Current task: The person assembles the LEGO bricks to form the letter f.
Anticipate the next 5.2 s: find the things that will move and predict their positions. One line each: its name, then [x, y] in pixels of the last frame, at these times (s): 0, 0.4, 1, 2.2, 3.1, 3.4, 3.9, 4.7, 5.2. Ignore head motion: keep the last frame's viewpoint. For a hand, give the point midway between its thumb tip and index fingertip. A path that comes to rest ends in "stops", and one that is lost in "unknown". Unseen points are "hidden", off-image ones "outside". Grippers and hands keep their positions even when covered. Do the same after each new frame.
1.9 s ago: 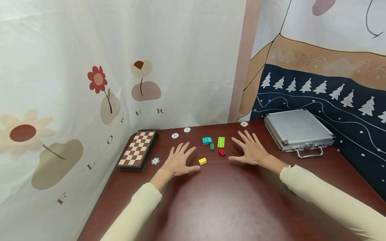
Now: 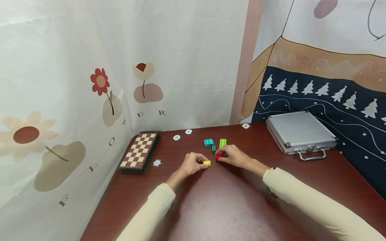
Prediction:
small red LEGO brick: [219, 157] [213, 157] [208, 160] stops
right hand: [212, 158] [207, 159] [202, 162] [201, 165] [201, 165] [201, 166] [202, 164] [218, 143] [217, 147]

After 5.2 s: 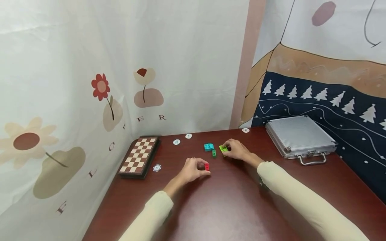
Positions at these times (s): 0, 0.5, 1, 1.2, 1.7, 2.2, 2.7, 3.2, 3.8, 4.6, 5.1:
long lime green LEGO brick: [224, 149] [229, 153] [222, 157] [216, 158] [208, 166] [208, 165] [208, 166] [206, 165] [203, 164] stops
left hand: [204, 169] [204, 170] [204, 170] [204, 170] [204, 170] [204, 170] [204, 170] [204, 170] [198, 167] stops
right hand: [217, 151] [222, 154] [216, 158] [211, 159] [203, 166] [202, 166] [202, 167] [203, 163] [211, 152] [208, 154] [205, 154]

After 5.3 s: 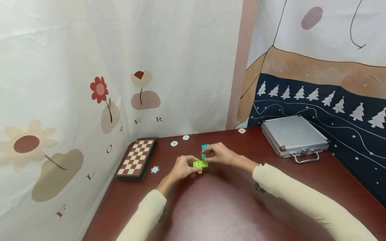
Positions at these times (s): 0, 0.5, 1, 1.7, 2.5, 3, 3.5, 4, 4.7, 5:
small dark green LEGO brick: [204, 156] [198, 161] stops
turquoise LEGO brick: [204, 147] [204, 147] [204, 147] [204, 147] [204, 147] [205, 147] [206, 147] [206, 146] [205, 149] [203, 155]
right hand: [198, 158] [192, 163] [191, 163] [192, 163] [200, 150] [203, 147] [200, 147] [200, 147] [199, 151] [197, 157]

